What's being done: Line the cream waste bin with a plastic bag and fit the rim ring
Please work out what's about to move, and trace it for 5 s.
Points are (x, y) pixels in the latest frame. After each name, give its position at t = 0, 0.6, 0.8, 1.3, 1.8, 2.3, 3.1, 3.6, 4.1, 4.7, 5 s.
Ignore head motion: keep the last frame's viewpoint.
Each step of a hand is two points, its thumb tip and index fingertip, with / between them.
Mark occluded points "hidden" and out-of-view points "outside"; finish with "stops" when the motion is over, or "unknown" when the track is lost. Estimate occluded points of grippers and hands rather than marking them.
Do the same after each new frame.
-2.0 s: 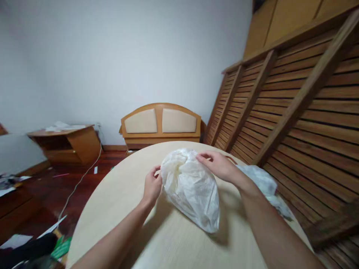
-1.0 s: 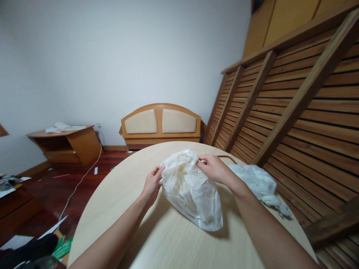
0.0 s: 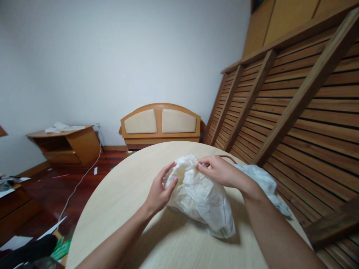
white translucent plastic bag: (199, 197) (199, 197) (201, 198) (198, 195) (192, 192) (193, 189) (187, 195) (188, 194) (187, 195) (177, 192) (177, 195)
cream waste bin: (185, 187) (185, 187) (186, 188) (186, 188) (183, 186) (183, 184) (181, 189) (180, 190) (180, 190) (178, 187) (178, 187)
left hand: (176, 176)/(175, 163) (175, 179)/(174, 164) (175, 177)/(176, 169) (170, 173)/(171, 169) (169, 172)/(170, 168) (169, 173)/(172, 168) (167, 175)/(172, 168) (172, 176)/(171, 163) (167, 172)/(172, 171) (163, 168)/(165, 167) (164, 168)/(166, 167)
right hand: (196, 167)/(195, 173) (194, 167)/(198, 177) (191, 169)/(194, 178) (194, 161)/(193, 164) (189, 164)/(188, 166) (194, 162)/(196, 170) (186, 170)/(183, 173) (187, 167)/(187, 171) (185, 171)/(183, 172) (187, 170)/(186, 166) (185, 169)/(185, 173)

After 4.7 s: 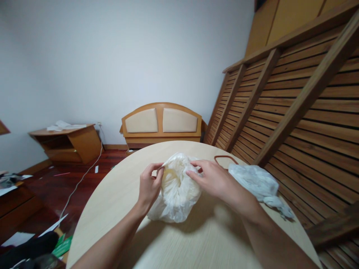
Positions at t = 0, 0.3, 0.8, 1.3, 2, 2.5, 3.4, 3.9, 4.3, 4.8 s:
white translucent plastic bag: (177, 191) (177, 194) (178, 198) (183, 204) (192, 209) (194, 201) (194, 204) (198, 207) (194, 202) (179, 182)
cream waste bin: (178, 186) (178, 186) (178, 189) (182, 189) (183, 189) (184, 187) (184, 188) (185, 186) (183, 181) (173, 179)
left hand: (164, 167)/(165, 166) (165, 167)/(166, 167) (166, 170)/(168, 170) (170, 175)/(167, 163) (167, 170)/(168, 167) (166, 170)/(166, 166) (166, 171)/(167, 167) (184, 189)/(187, 177) (181, 183)/(183, 181) (165, 168)/(166, 168)
right hand: (188, 169)/(187, 165) (186, 169)/(185, 172) (185, 166)/(182, 161) (193, 164)/(186, 162) (189, 167)/(187, 161) (191, 159)/(187, 159) (191, 171)/(187, 160) (196, 165)/(191, 166) (192, 160)/(191, 157) (199, 164)/(199, 164)

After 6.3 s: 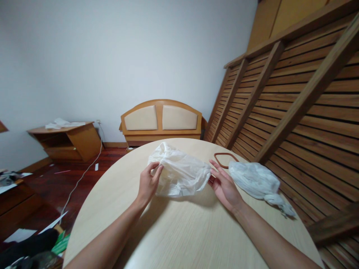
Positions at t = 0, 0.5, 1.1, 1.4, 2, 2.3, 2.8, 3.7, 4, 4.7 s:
white translucent plastic bag: (179, 172) (181, 170) (187, 182) (192, 186) (194, 187) (195, 188) (199, 189) (205, 194) (205, 196) (205, 197)
cream waste bin: (171, 173) (172, 171) (177, 174) (186, 177) (187, 181) (187, 181) (191, 185) (199, 192) (199, 194) (198, 195)
left hand: (162, 166)/(163, 165) (162, 165)/(163, 164) (176, 177)/(178, 177) (183, 184)/(185, 184) (188, 197)/(193, 196) (188, 199)/(195, 198) (192, 205)/(198, 205) (200, 220)/(202, 218) stops
right hand: (210, 169)/(210, 161) (212, 167)/(213, 161) (204, 178)/(200, 170) (204, 180)/(202, 182) (194, 172)/(190, 153) (191, 169)/(183, 162) (190, 161)/(186, 156) (194, 169)/(195, 174) (196, 159)/(196, 162) (194, 163)/(193, 168)

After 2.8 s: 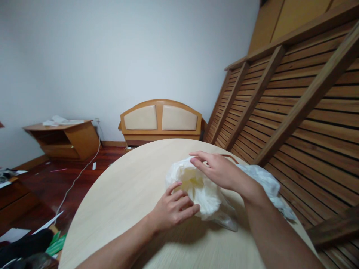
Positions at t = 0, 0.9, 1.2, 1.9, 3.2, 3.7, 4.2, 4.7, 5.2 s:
white translucent plastic bag: (200, 191) (206, 196) (206, 198) (206, 199) (209, 205) (208, 204) (207, 207) (202, 199) (186, 186)
cream waste bin: (192, 187) (200, 194) (200, 196) (199, 197) (198, 192) (198, 191) (196, 189) (190, 182) (177, 174)
left hand: (193, 207)/(199, 207) (200, 222)/(203, 221) (199, 222)/(203, 221) (199, 222)/(204, 221) (198, 214)/(203, 212) (191, 211)/(186, 203) (198, 225)/(195, 209) (189, 197)/(193, 196) (179, 184)/(180, 181)
right hand: (191, 162)/(188, 157) (196, 171)/(196, 176) (198, 160)/(197, 163) (195, 164)/(194, 169) (190, 168)/(196, 177) (192, 165)/(195, 176) (190, 165)/(195, 174) (191, 160)/(188, 156) (191, 186)/(187, 184)

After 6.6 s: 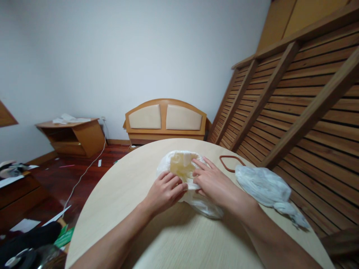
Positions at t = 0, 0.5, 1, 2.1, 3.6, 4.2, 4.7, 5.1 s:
left hand: (185, 188)/(186, 186) (182, 190)/(186, 181) (181, 185)/(181, 186) (171, 172)/(171, 163) (169, 168)/(159, 155) (184, 184)/(158, 158) (181, 182)/(162, 160) (180, 183)/(167, 164)
right hand: (197, 189)/(194, 186) (198, 181)/(196, 185) (190, 185)/(188, 183) unknown

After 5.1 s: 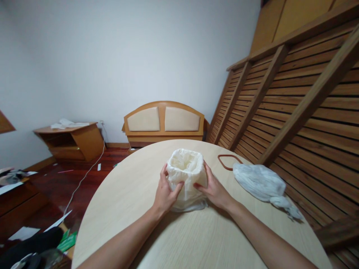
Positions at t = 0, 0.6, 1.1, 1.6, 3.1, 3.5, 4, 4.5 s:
white translucent plastic bag: (187, 181) (188, 181) (188, 182) (192, 187) (179, 173) (180, 171) (178, 174) (177, 178)
cream waste bin: (186, 177) (186, 177) (186, 176) (188, 179) (174, 171) (174, 169) (174, 171) (177, 173)
left hand: (181, 181)/(167, 164) (185, 191)/(165, 163) (182, 190)/(164, 162) (175, 182)/(176, 166) (156, 164)/(156, 164) (156, 163)/(156, 164) (156, 164)/(156, 164) (160, 167)/(161, 166)

